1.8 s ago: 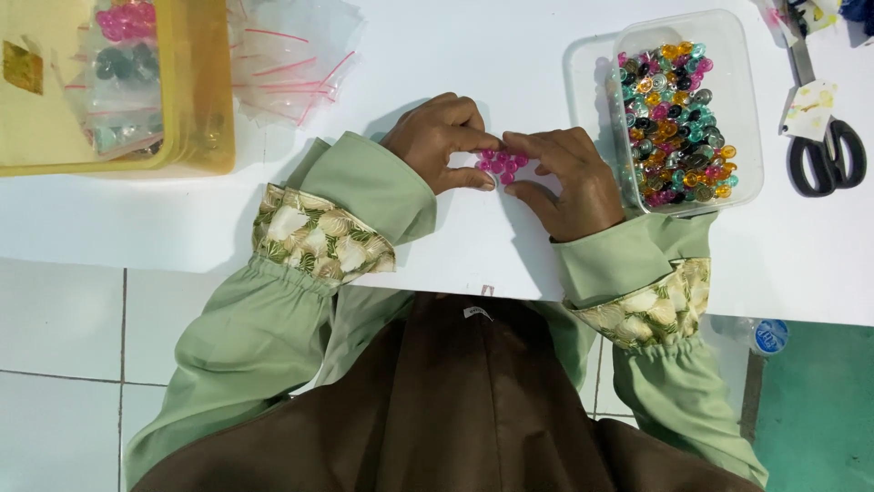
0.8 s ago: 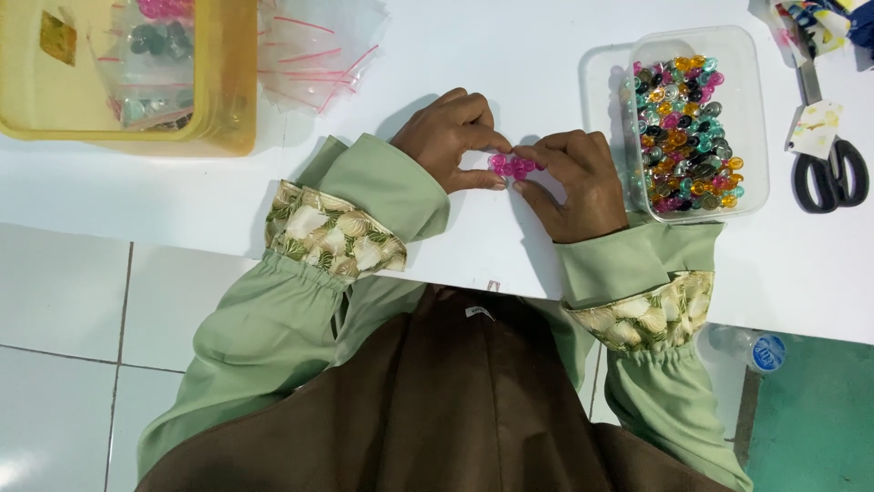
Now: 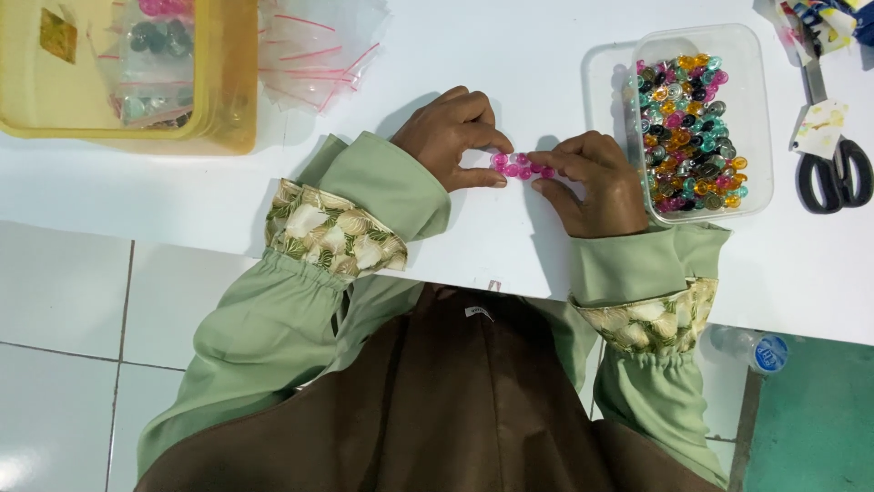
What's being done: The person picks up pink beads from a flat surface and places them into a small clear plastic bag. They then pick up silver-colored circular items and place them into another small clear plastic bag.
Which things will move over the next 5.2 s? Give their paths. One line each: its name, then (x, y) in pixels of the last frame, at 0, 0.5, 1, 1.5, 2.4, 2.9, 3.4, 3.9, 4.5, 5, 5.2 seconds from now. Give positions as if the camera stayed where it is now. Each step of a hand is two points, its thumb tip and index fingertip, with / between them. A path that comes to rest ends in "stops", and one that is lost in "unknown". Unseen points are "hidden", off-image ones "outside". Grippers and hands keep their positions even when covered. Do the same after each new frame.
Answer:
small clear zip bag: hidden hidden hidden hidden outside (473, 140) (496, 161) (508, 169) (504, 174) (509, 174) (515, 181)
left hand: (505, 184)/(510, 151) (504, 182)/(504, 147) (428, 170)/(418, 96) (365, 129)/(314, 60) (336, 107)/(269, 38) (459, 138)/(468, 128) (479, 151)/(468, 149) (484, 168)/(479, 155) (493, 169)/(491, 157) (506, 184)/(511, 156) (500, 172)/(499, 166)
right hand: (537, 177)/(533, 155) (544, 175)/(541, 151) (527, 184)/(506, 147) (321, 52)/(287, 0) outside (505, 125)/(499, 117) (513, 170)/(525, 156) (508, 153)/(525, 140) (507, 172)/(522, 158) (519, 160)/(533, 164) (524, 159)/(542, 160)

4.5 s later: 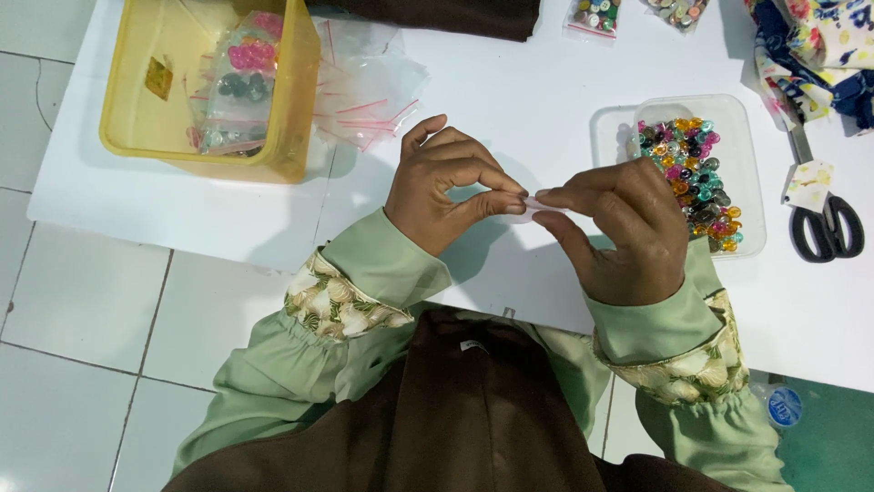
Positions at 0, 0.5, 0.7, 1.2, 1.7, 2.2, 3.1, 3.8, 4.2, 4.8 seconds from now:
small clear zip bag: (530, 208) (533, 209) (538, 214) (530, 209) (517, 204) (500, 227) (493, 232) (488, 229) (486, 237) (493, 243)
left hand: (520, 204)/(518, 195) (530, 217)/(534, 195) (524, 207)/(524, 202) (536, 221)/(507, 212) (545, 242)/(533, 172) (506, 241)/(525, 196) (513, 256)/(522, 212) (503, 257)/(518, 196) (497, 257)/(518, 203) (504, 259)/(513, 223)
right hand: (532, 206)/(546, 195) (542, 198)/(554, 201) (547, 197)/(562, 198) (538, 204)/(541, 207) (543, 207)/(549, 206) (503, 235)/(505, 234) (533, 222)/(518, 228) (498, 250)/(503, 251) (484, 265)/(481, 251) (477, 277)/(479, 251)

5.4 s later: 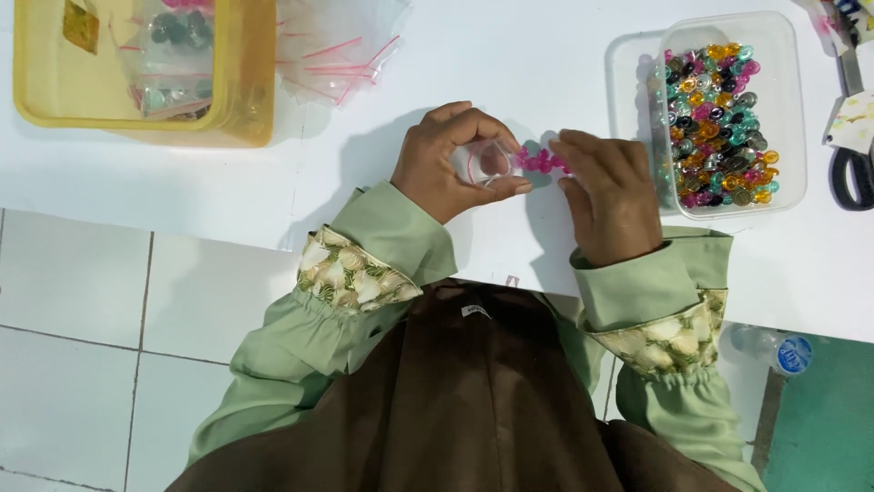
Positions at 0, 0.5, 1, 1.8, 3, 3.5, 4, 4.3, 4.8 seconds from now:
pink beads: (541, 161) (541, 161) (541, 161) (541, 161) hidden hidden (468, 210) (480, 206) (516, 185)
small clear zip bag: (483, 163) (486, 170) (481, 170) (482, 169) (474, 166) (471, 169) (465, 173) (488, 173) (535, 150)
left hand: (530, 191)/(515, 153) (529, 201)/(515, 164) (527, 196)/(507, 163) (522, 197)/(511, 163) (513, 190)/(507, 153) (513, 189)/(503, 153) (456, 128)/(514, 127) (481, 138)/(531, 110) (513, 174)/(506, 152)
right hand: (568, 172)/(556, 146) (567, 161)/(556, 149) (545, 149)/(543, 130) (546, 151)/(539, 147) (533, 173)/(519, 172) (491, 170)/(471, 170) (502, 179)/(507, 148) (493, 182)/(495, 176) (543, 150)/(538, 150)

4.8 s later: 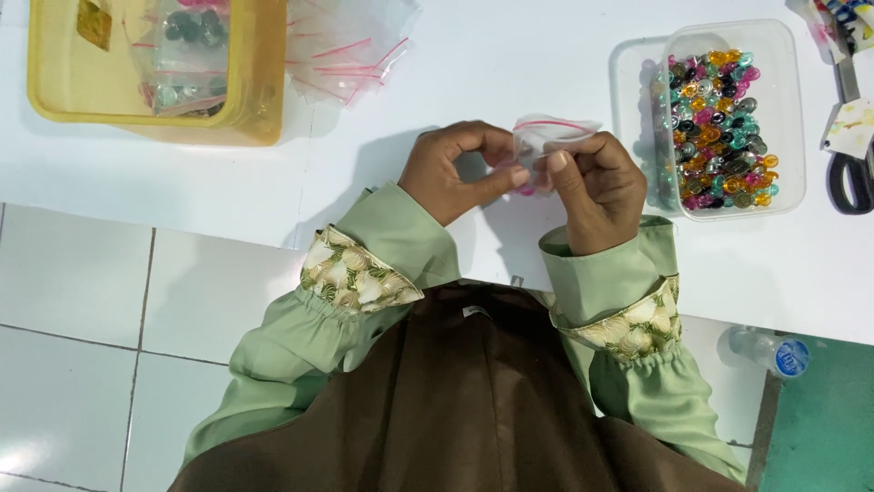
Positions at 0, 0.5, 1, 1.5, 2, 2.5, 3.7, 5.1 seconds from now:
pink beads: (526, 187) (504, 192) (506, 190) (510, 193) (510, 194) (513, 198) (522, 202) (495, 184)
small clear zip bag: (546, 153) (528, 162) (521, 176) (522, 179) (524, 180) (527, 180) (551, 168) (524, 151)
left hand: (524, 176)/(517, 154) (515, 156)/(514, 148) (518, 157)/(514, 148) (519, 162)/(515, 159) (516, 161)/(512, 162) (513, 156)/(512, 154) (516, 160)/(509, 191) (489, 162)/(490, 172)
right hand: (554, 153)/(549, 153) (535, 161)/(532, 169) (538, 164)/(539, 160) (549, 166)/(546, 165) (550, 166)/(545, 167) (558, 163)/(545, 162) (607, 139)/(583, 137) (561, 129)/(554, 135)

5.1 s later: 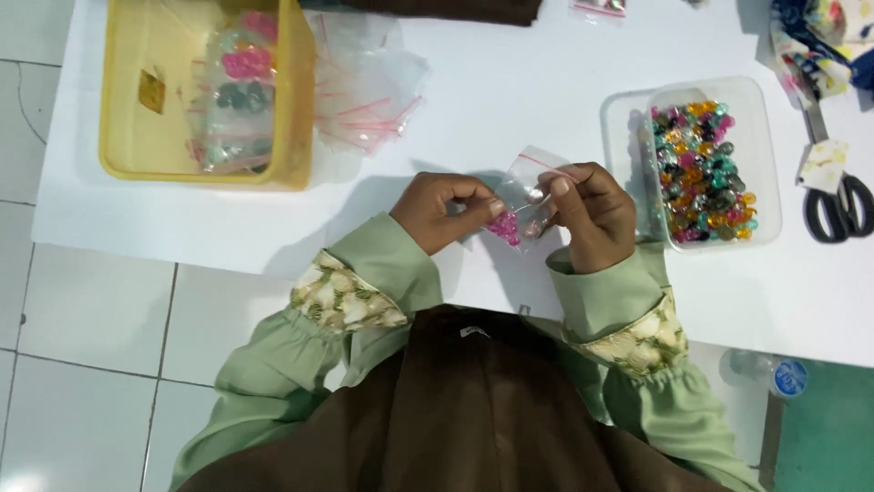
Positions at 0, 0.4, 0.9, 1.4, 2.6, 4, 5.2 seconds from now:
pink beads: (504, 225) (472, 157) (484, 141) (487, 148) (566, 138) (549, 121) hidden
small clear zip bag: (529, 197) (489, 118) (495, 101) (501, 108) (592, 94) (559, 89) (242, 116)
left hand: (499, 207)/(499, 215) (473, 156)/(469, 148) (471, 123)/(470, 110) (478, 118)/(479, 103) (561, 104)/(566, 70) (547, 108)/(546, 74) (243, 114)/(251, 75)
right hand: (560, 177)/(554, 182) (512, 93)/(506, 101) (498, 122)/(503, 115) (498, 114)/(501, 107) (609, 88)/(594, 90) (550, 126)/(561, 110) (380, 166)/(363, 134)

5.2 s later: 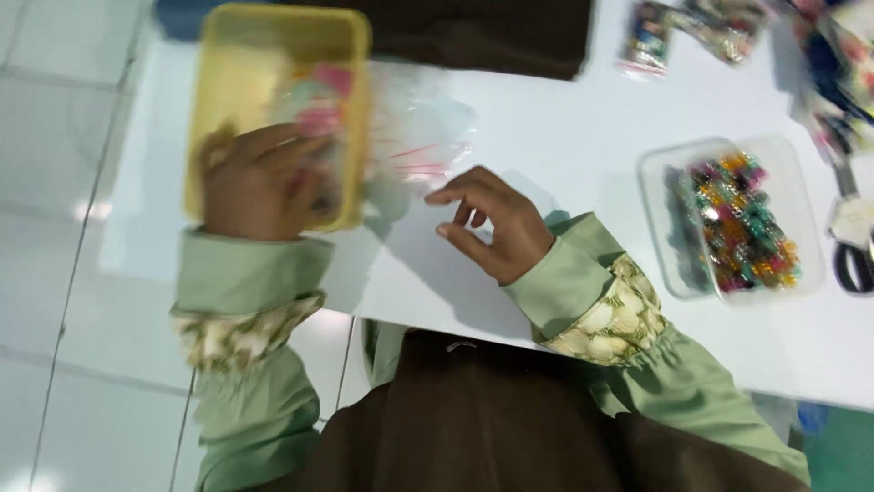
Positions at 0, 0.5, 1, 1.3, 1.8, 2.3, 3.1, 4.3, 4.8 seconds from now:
left hand: (316, 172)/(326, 139) (665, 252)/(706, 231) (723, 249)/(721, 245) (708, 212)/(715, 216) (739, 216)/(753, 216) (690, 216)/(686, 212) (634, 230)/(645, 216) (683, 192)/(678, 211) (694, 214)/(717, 208)
right hand: (443, 227)/(430, 200) (818, 237)/(829, 217) (831, 259)/(847, 245) (742, 237)/(751, 226) (786, 227)/(793, 204) (726, 228)/(732, 219) (620, 279)/(618, 281) (729, 232)/(717, 224) (749, 226)/(736, 220)

